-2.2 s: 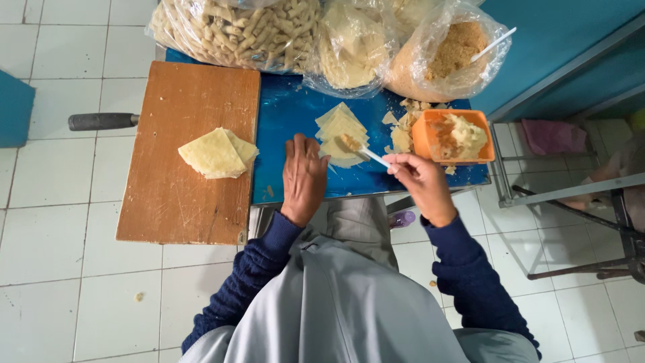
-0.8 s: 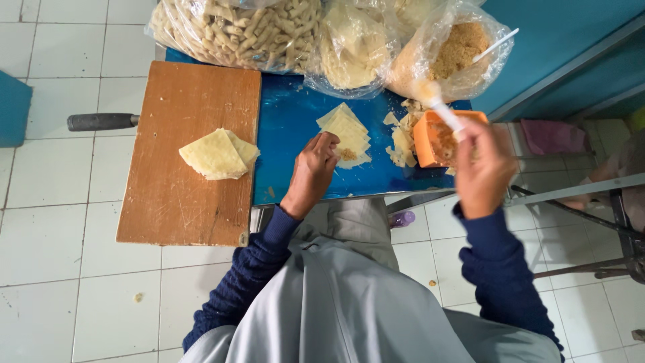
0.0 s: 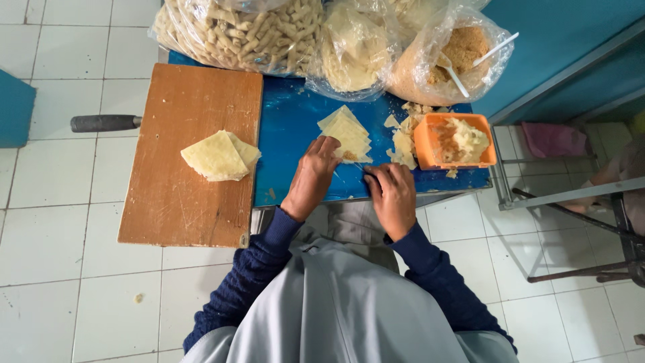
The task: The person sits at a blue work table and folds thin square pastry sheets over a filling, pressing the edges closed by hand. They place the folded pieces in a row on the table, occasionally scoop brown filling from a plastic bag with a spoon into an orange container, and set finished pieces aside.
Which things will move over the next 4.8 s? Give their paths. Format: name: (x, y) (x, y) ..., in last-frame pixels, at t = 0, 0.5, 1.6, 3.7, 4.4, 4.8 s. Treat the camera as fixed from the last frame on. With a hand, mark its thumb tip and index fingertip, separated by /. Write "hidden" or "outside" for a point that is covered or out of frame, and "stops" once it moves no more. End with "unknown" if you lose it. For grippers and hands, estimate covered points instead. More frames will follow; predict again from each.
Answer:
left hand: (339, 160)/(338, 146) (340, 162)/(341, 151) (345, 149)/(342, 147) (353, 175)/(354, 153) (347, 177)/(349, 156) (347, 176)/(348, 155)
right hand: (367, 175)/(369, 166) (354, 160)/(355, 149) (348, 152)/(352, 147) unknown

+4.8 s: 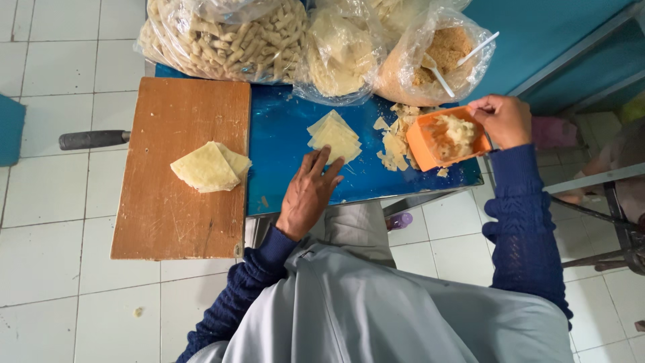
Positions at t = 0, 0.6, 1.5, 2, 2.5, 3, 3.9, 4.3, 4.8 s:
white plastic spoon: (438, 76) (437, 75) (442, 79) (451, 75) (364, 146) (352, 150) (454, 87) (440, 75) (440, 75)
left hand: (340, 179)/(341, 159) (340, 179)/(341, 159) (338, 178)/(340, 159) (336, 178)/(339, 159) (322, 159)/(309, 150) (319, 153)/(314, 155) (321, 156)/(323, 144) (328, 147)/(329, 138) (335, 168)/(331, 146)
right hand: (460, 100)/(462, 94) (444, 85)/(451, 73) (460, 90)/(456, 79) (469, 91)/(464, 82) (390, 162)/(382, 151) (384, 159)/(372, 149) (472, 113)/(466, 102) (365, 151)/(364, 142) (359, 148)/(360, 147)

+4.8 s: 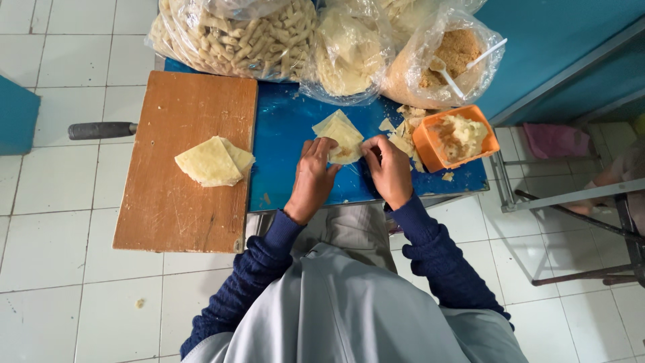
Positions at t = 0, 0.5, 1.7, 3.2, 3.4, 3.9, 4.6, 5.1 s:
thin pastry sheet: (341, 141) (339, 141) (339, 138) (342, 131) (339, 124) (348, 115) hidden hidden
left hand: (339, 168)/(336, 146) (342, 168)/(340, 146) (339, 146)/(338, 144) (333, 158)/(334, 143) (336, 165)/(340, 145) (340, 165)/(343, 142) (340, 165)/(342, 151) (327, 158)/(319, 150)
right hand: (364, 149)/(365, 148) (354, 152)/(351, 147) (343, 147)/(344, 142) (350, 141)/(337, 118) (357, 123)/(331, 95) (344, 110)/(336, 76) (450, 53)/(451, 40) (469, 94)/(469, 87)

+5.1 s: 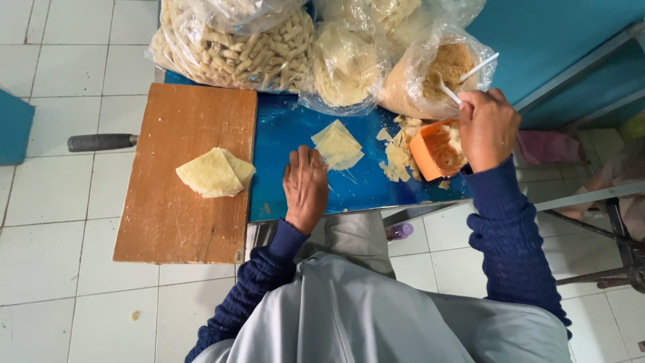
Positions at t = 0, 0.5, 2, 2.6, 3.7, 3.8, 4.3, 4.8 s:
white plastic spoon: (447, 91) (446, 91) (380, 140) (368, 158) (360, 159) (377, 150) (447, 92) (443, 90)
left hand: (325, 167)/(317, 159) (323, 159)/(314, 150) (326, 144)/(322, 142) (323, 147)/(319, 140) (321, 154)/(318, 132) (323, 153)/(319, 132) (333, 158)/(328, 138) (323, 162)/(322, 142)
right hand: (463, 104)/(463, 97) (467, 103)/(465, 92) (413, 158)/(404, 148) (394, 174)/(386, 164) (392, 166)/(385, 159) (408, 161)/(403, 154) (449, 122)/(441, 105) (363, 158)/(367, 159)

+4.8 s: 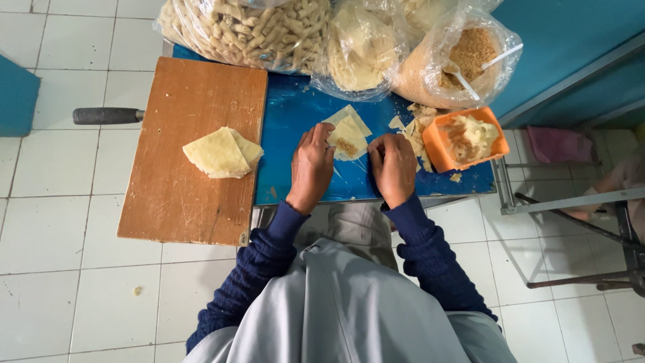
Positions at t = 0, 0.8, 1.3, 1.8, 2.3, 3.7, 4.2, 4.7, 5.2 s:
left hand: (331, 148)/(331, 128) (341, 136)/(338, 120) (349, 153)/(345, 139) (345, 134)/(344, 134) (345, 134)/(344, 131) (338, 139)/(333, 137) (344, 143)/(348, 126) (342, 144)/(341, 145) (332, 155)/(341, 146)
right hand: (372, 147)/(376, 148) (363, 153)/(360, 141) (357, 146)/(360, 143) (353, 143)/(352, 137) (349, 141)/(352, 136) (350, 141)/(352, 133) (347, 135)/(352, 128) (347, 136)/(348, 129) (349, 141)/(349, 135)

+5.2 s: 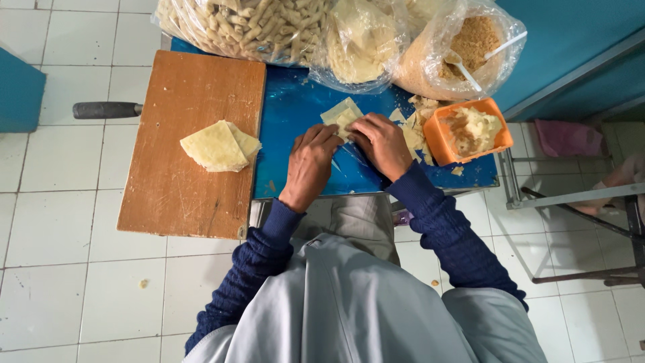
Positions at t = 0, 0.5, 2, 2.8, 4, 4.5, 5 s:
thin pastry sheet: (345, 128) (349, 129) (359, 171) (362, 168) (367, 108) hidden hidden
thin pastry sheet: hidden hidden (345, 121) (345, 121) (345, 121) (351, 121) (360, 137)
left hand: (333, 148)/(341, 140) (324, 154)/(340, 142) (353, 184)/(357, 173) (348, 169)/(354, 162) (323, 122)/(318, 107) (339, 105)/(334, 101) (352, 133)/(348, 122)
right hand: (350, 135)/(350, 128) (366, 139)/(364, 134) (365, 178)/(367, 171) (375, 175)/(368, 163) (380, 102)/(364, 101) (466, 24)/(463, 12) (470, 84)/(475, 69)

